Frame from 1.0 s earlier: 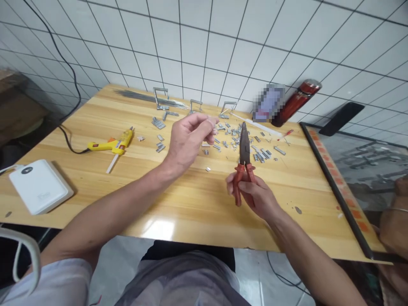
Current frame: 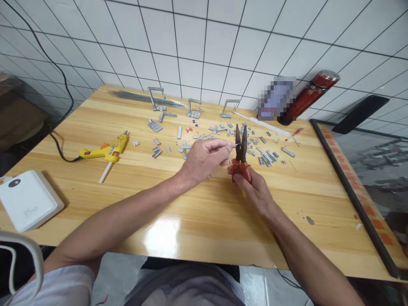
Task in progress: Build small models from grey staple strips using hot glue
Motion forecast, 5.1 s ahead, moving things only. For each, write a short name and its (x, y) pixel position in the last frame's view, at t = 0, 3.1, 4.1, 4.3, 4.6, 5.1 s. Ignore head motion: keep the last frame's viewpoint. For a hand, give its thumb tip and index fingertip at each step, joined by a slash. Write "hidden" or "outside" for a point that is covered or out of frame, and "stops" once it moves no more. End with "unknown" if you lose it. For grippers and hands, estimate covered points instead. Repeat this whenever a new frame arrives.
red-handled needle-nose pliers: (241, 162) (242, 164) (246, 195) stops
short thin metal wire: (235, 145) (236, 153) (241, 148) (242, 149) (244, 150) (248, 157)
left hand: (235, 146)/(234, 154) (236, 153)/(231, 165) (241, 151)/(234, 161) (240, 153)/(238, 161) (240, 152)/(236, 165) (251, 163)/(250, 169)
right hand: (235, 173)/(230, 170) (232, 174)/(229, 170) (264, 154)/(255, 147) (254, 142)/(254, 146) (258, 143)/(259, 150) (256, 156)/(255, 164)

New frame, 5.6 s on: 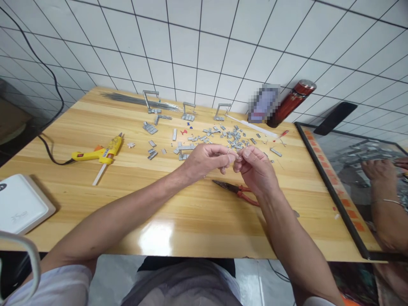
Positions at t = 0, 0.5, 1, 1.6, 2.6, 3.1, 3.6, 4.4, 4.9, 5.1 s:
red-handled needle-nose pliers: (238, 190) (238, 190) (238, 190) (238, 190) (238, 190) (238, 190) (239, 191) (241, 179) (243, 168) (241, 169)
short thin metal wire: (238, 155) (238, 157) (239, 155) (241, 159) (238, 158) (232, 152) (235, 156) (231, 143) stops
left hand: (238, 160)/(236, 162) (241, 161)/(238, 165) (241, 159)/(233, 165) (246, 163)/(237, 171) (242, 160)/(236, 167) (236, 154)/(230, 157) (239, 158)/(231, 164) (234, 142)/(226, 150) (234, 141)/(227, 148) (232, 141)/(227, 146)
right hand: (242, 150)/(242, 158) (241, 150)/(240, 161) (246, 152)/(246, 160) (243, 153)/(244, 165) (244, 152)/(247, 163) (278, 163)/(283, 172) (241, 197)/(242, 185) unknown

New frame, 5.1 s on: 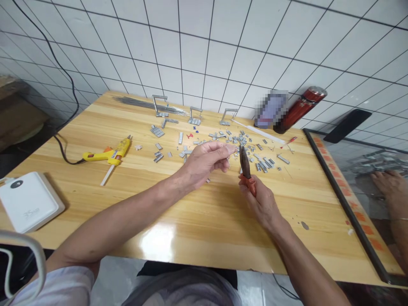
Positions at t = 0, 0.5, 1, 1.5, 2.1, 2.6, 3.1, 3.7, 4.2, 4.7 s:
red-handled needle-nose pliers: (247, 177) (246, 177) (248, 180) (253, 177) (257, 173) (254, 187) (256, 188) (256, 175) (252, 177) (255, 178)
short thin metal wire: (237, 148) (237, 148) (236, 149) (233, 149) (237, 154) (233, 146) (234, 148) (239, 152) (244, 160) (248, 163)
left hand: (239, 148)/(234, 153) (239, 149)/(234, 153) (239, 149)/(231, 155) (236, 149)/(228, 156) (236, 152)/(229, 160) (235, 147)/(229, 152) (234, 149)/(228, 155) (240, 151)/(231, 159) (242, 160)/(242, 164) (244, 164)/(246, 168)
right hand: (241, 183)/(238, 180) (241, 183)/(239, 180) (243, 190)/(243, 191) (252, 181)/(253, 184) (257, 179)/(256, 180) (257, 194)/(253, 192) (268, 191)/(262, 184) (253, 182)/(249, 180) (249, 181)/(244, 171) (251, 178)/(249, 168)

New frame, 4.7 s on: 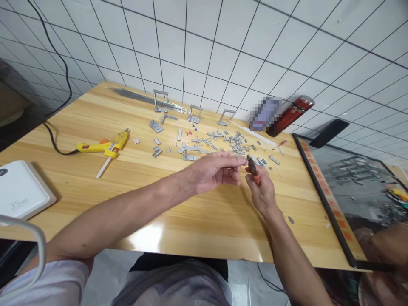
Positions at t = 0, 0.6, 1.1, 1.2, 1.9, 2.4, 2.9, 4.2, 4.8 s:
red-handled needle-nose pliers: (254, 173) (259, 176) (256, 174) (256, 174) (255, 175) (256, 167) (241, 194) stops
short thin metal wire: (247, 160) (250, 163) (251, 164) (252, 163) (249, 163) (240, 148) (242, 156) (238, 168) (238, 167)
left hand: (243, 160)/(246, 164) (248, 163)/(249, 169) (254, 161)/(251, 169) (253, 160)/(252, 168) (251, 160)/(248, 168) (237, 147)/(239, 152) (247, 157)/(238, 165) (242, 171)/(236, 170) (240, 169)/(235, 171)
right hand: (247, 175)/(245, 166) (254, 173)/(253, 172) (248, 174)/(248, 173) (247, 174)/(248, 173) (248, 175)/(247, 173) (248, 176)/(247, 169) (244, 197)/(246, 184) (238, 167)/(239, 168) (238, 167)/(238, 169)

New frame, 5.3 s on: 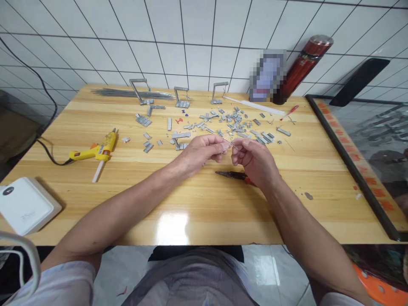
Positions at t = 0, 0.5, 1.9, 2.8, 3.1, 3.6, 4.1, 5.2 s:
right hand: (241, 140)/(233, 143) (232, 147)/(233, 145) (233, 144)/(234, 152) (233, 144)/(232, 147) (235, 142)/(235, 144) (238, 142)/(237, 152) (237, 142)/(236, 150) (228, 150)/(230, 144)

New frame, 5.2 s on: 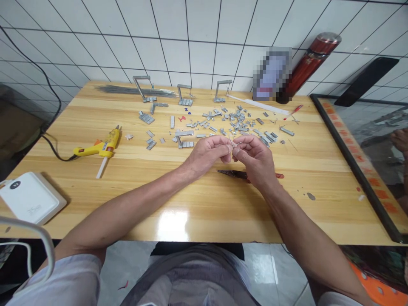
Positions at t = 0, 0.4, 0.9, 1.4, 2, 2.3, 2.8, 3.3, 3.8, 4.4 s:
short thin metal wire: (233, 145) (233, 146) (231, 152) (230, 154) (231, 153) (230, 153) (229, 153) (233, 153) (234, 152) (231, 147)
right hand: (232, 149)/(234, 143) (232, 151)/(234, 143) (236, 145)/(237, 148) (237, 145)/(238, 150) (239, 146)/(238, 150) (236, 145)/(239, 155) (236, 146)/(238, 153) (236, 145)/(239, 152) (237, 146)/(240, 153) (240, 143)/(238, 149)

